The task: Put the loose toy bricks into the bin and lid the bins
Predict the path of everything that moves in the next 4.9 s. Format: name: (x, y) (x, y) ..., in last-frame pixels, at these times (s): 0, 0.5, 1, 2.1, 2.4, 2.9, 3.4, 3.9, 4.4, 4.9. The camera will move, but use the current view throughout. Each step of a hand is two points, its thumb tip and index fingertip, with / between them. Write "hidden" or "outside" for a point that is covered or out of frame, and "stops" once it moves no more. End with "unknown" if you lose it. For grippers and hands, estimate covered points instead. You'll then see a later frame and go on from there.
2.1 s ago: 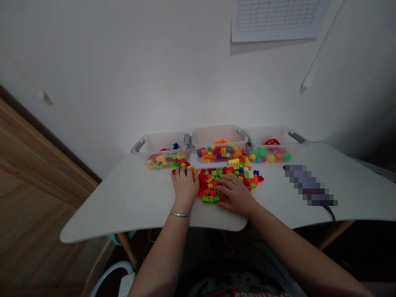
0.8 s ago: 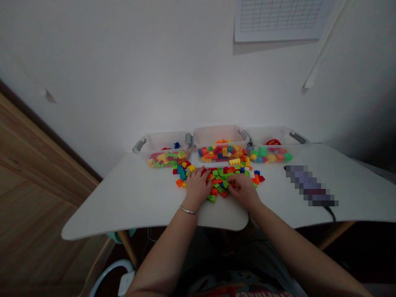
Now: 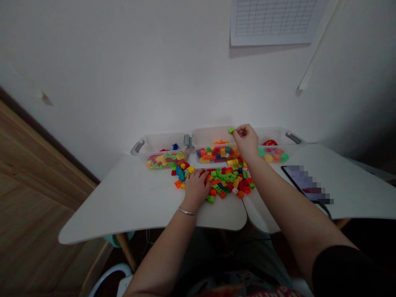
long lime green brick: hidden hidden hidden (227, 176) (227, 176) (227, 176) (227, 176) (233, 172) (233, 151) (221, 140)
right hand: (233, 131)/(235, 132) (214, 139)/(219, 146) (206, 136)/(212, 142) (229, 177)/(228, 172) (229, 178)/(227, 174) (231, 176)/(228, 173) (230, 175)/(228, 172) (229, 173)/(227, 171) (236, 156)/(238, 154) (228, 139)/(226, 138)

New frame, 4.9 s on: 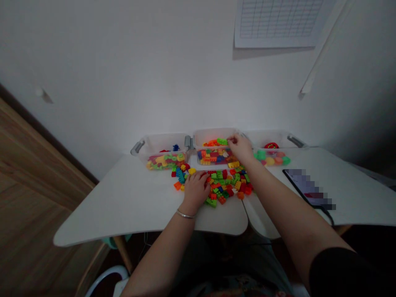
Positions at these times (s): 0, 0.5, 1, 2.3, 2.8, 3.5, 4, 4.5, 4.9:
long yellow brick: (233, 165) (233, 165) (233, 165) (230, 164) (228, 166) (228, 170) (232, 166) (232, 132) (227, 147)
right hand: (230, 141)/(228, 140) (233, 147)/(229, 143) (240, 173)/(238, 168) (234, 172)/(233, 161) (232, 172)/(232, 163) (233, 173)/(230, 168) (238, 169)/(238, 170) (239, 133)/(238, 133) (234, 141)/(229, 142)

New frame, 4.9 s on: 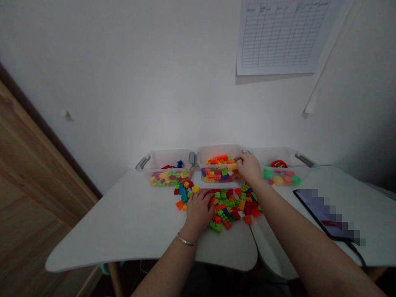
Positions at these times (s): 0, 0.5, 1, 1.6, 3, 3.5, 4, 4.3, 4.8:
small green brick: hidden hidden hidden (228, 201) (236, 156) hidden hidden hidden hidden
right hand: (240, 160)/(235, 161) (229, 185)/(229, 172) (224, 208)/(222, 201) (228, 203)/(228, 202) (235, 158)/(231, 156) (225, 164)/(223, 164) (223, 178)/(219, 172) (223, 208)/(221, 196) (222, 212)/(221, 202)

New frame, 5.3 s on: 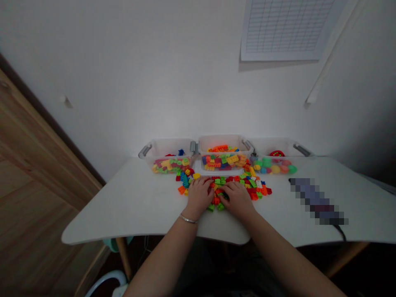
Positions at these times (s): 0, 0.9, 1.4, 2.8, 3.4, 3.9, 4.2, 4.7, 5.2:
small blue brick: (225, 195) (228, 192) (228, 191) (233, 146) hidden hidden hidden hidden hidden
right hand: (220, 194)/(220, 190) (226, 196)/(224, 188) (228, 191)/(224, 188) (231, 148)/(227, 145) (230, 168)/(229, 159) (226, 192)/(222, 186) (227, 194)/(220, 185) (228, 194)/(221, 189) (231, 190)/(228, 189)

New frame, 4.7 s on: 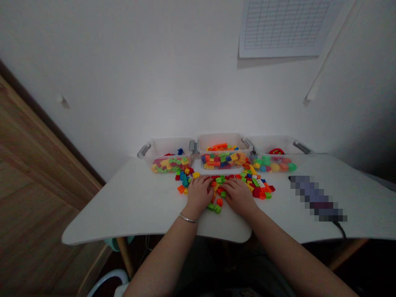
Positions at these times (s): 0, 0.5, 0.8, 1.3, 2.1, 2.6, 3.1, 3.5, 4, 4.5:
lime green square brick: hidden (227, 192) (226, 192) (236, 176) hidden hidden hidden hidden hidden hidden
orange brick: hidden hidden hidden (222, 190) (222, 190) (222, 190) (222, 190) (227, 189) (226, 185) (245, 171)
right hand: (227, 193)/(220, 187) (230, 189)/(228, 187) (224, 195)/(224, 189) (235, 179)/(233, 173) (233, 146)/(234, 139) (229, 179)/(227, 169) (224, 192)/(221, 185) (226, 191)/(225, 182) (224, 189)/(223, 180) (240, 173)/(247, 165)

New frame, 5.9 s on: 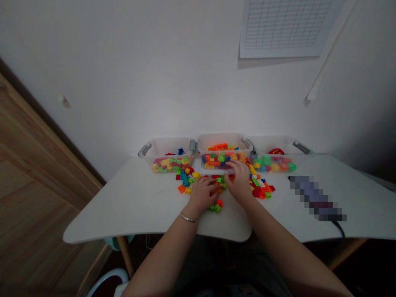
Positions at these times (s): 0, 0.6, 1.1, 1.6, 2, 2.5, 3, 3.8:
lime green stud brick: (223, 186) (225, 186) (234, 180) (251, 141) (239, 139) hidden hidden hidden
right hand: (226, 173)/(226, 163) (224, 188)/(224, 184) (232, 180)/(234, 177) (249, 144)/(254, 145) (239, 141)/(240, 141) (243, 152)/(244, 147) (219, 188)/(218, 185) (223, 189)/(223, 183)

